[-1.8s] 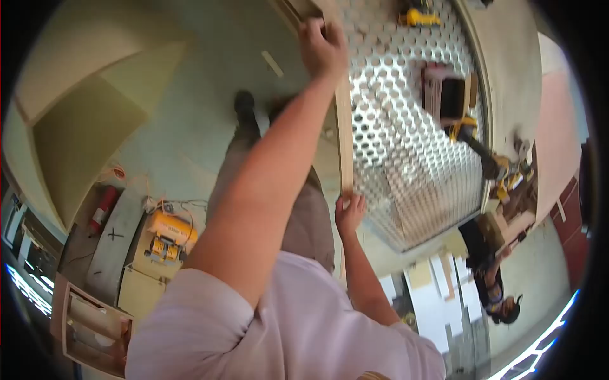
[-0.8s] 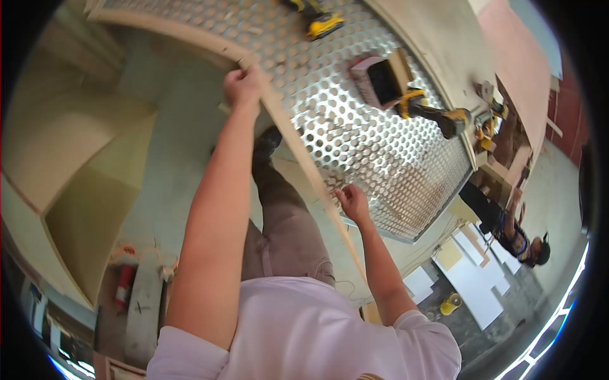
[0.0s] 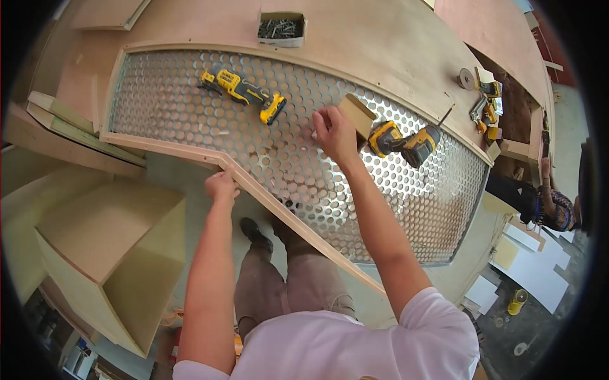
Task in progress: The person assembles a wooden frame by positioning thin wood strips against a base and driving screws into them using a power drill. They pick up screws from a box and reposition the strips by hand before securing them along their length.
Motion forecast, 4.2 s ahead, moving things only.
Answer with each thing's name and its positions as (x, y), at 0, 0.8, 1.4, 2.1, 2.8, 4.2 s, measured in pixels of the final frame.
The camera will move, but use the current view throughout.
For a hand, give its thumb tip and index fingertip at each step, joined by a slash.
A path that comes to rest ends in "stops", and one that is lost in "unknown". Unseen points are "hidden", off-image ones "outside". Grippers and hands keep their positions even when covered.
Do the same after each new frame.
long thin wood strip: (295, 224) (280, 216) (295, 225) (311, 238) (307, 233) (304, 234)
right hand: (316, 116)/(320, 117) (276, 27)/(281, 24) (293, 129)/(291, 134) (458, 99)/(458, 98) (458, 98)/(452, 97) (398, 136)/(397, 137)

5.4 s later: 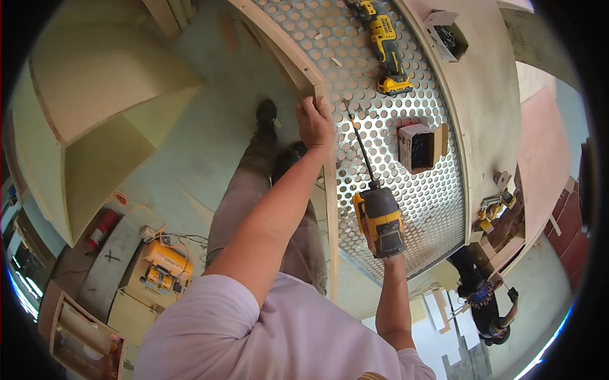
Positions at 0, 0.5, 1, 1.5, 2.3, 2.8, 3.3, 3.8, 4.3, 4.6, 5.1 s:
yellow and black power drill: (381, 218) (373, 195) (372, 189) (372, 189) (358, 168) (368, 157) (363, 151) (358, 148) (359, 146) (361, 148) (377, 146)
long thin wood strip: (331, 198) (327, 195) (327, 193) (327, 193) (327, 191) (326, 190) (327, 185) (328, 183) (328, 183) (328, 181) (330, 177)
small dark screw: (346, 105) (326, 102) (323, 104) (322, 104) (315, 93) (317, 90) (316, 88) (317, 87) (318, 86) (319, 88) (321, 94)
left hand: (325, 100)/(312, 98) (331, 101)/(298, 96) (336, 103)/(299, 96) (335, 103)/(299, 97) (337, 105)/(306, 101) (336, 114)/(302, 102) stops
right hand: (371, 218)/(371, 209) (357, 212)/(363, 192) (358, 207)/(360, 188) (358, 209)/(361, 188) (342, 195)/(348, 169) (351, 188)/(356, 164) (347, 176)/(353, 153) (345, 172)/(349, 149) (345, 170)/(352, 150) (346, 171)/(354, 149) (361, 168)/(366, 150)

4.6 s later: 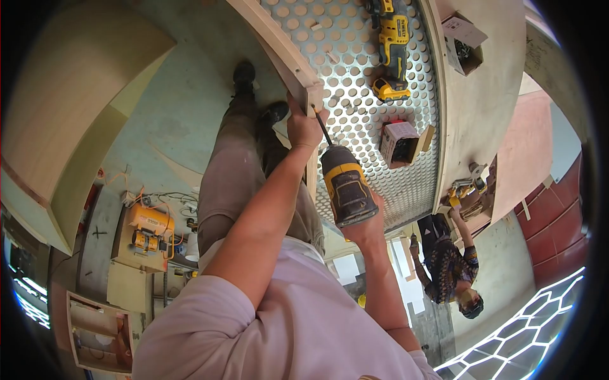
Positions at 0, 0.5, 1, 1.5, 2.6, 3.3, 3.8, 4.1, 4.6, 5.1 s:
yellow and black power drill: (348, 187) (363, 176) (359, 197) (353, 194) (356, 188) (354, 189) (355, 188) (351, 189) (351, 188) (354, 185)
right hand: (332, 202)/(341, 182) (345, 191)/(352, 175) (342, 209)/(345, 202) (334, 207)/(343, 193) (335, 203)/(342, 184) (336, 205)/(344, 182) (336, 202)/(342, 180) (333, 203)/(342, 180) (333, 203)/(342, 177) (338, 200)/(345, 177)

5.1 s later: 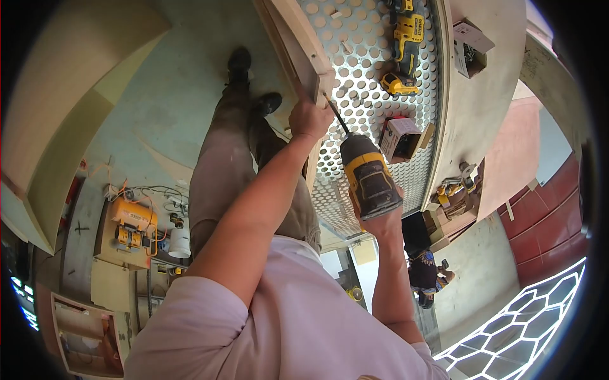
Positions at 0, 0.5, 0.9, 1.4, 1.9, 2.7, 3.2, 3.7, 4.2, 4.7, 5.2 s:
yellow and black power drill: (369, 177) (366, 179) (364, 179) (362, 180) (360, 178) (363, 177) (357, 180) (357, 179) (353, 173) (351, 176) (368, 162)
right hand: (352, 192)/(360, 168) (347, 193)/(358, 165) (346, 193)/(357, 166) (345, 195)/(353, 169) (345, 193)/(353, 169) (343, 194)/(354, 170) (341, 195)/(354, 175) (341, 193)/(353, 170) (340, 190)/(352, 165) (339, 196)/(355, 167) (351, 184)/(365, 158)

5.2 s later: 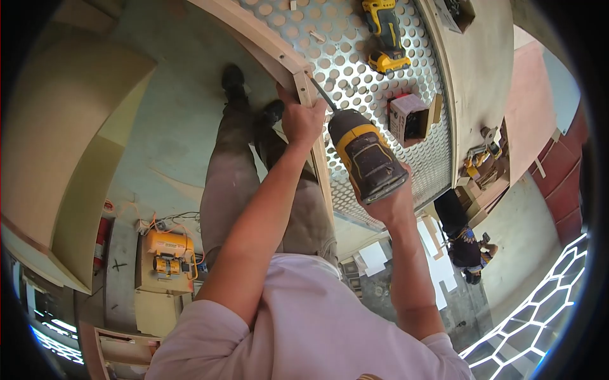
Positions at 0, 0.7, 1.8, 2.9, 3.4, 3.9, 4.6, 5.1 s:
yellow and black power drill: (366, 156) (353, 160) (371, 171) (360, 166) (358, 165) (363, 164) (420, 204) (412, 196)
left hand: (319, 103)/(277, 85) (316, 97)/(273, 81) (322, 99)/(276, 81) (321, 99)/(278, 82) (322, 98)/(274, 81) (323, 98)/(277, 82) (313, 86)/(278, 80) (314, 83)/(296, 89)
right hand: (352, 185)/(361, 153) (335, 186)/(347, 154) (353, 194)/(356, 176) (345, 188)/(350, 159) (345, 187)/(351, 159) (354, 187)/(360, 154) (422, 199)/(420, 193) (408, 190)/(407, 183)

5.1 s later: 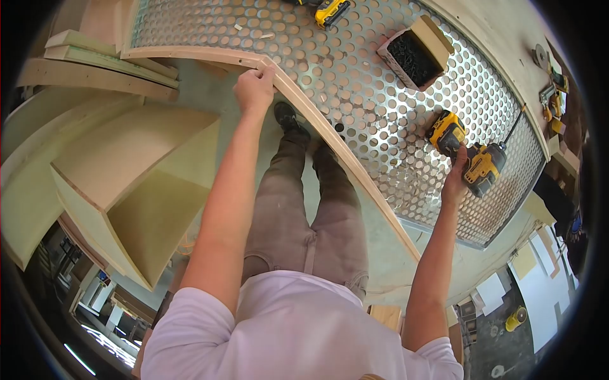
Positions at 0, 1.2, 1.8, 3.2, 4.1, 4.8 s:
long thin wood strip: (348, 160) (348, 165) (344, 158) (328, 137) (334, 139) hidden
left hand: (273, 66)/(270, 80) (303, 105)/(301, 115) (305, 103)/(300, 111) (276, 70)/(248, 55) (244, 63)/(222, 62) unknown
right hand: (463, 150)/(463, 145) (369, 202)/(376, 198) (369, 201)/(375, 197) (369, 203)/(378, 195) (367, 202)/(381, 196) unknown

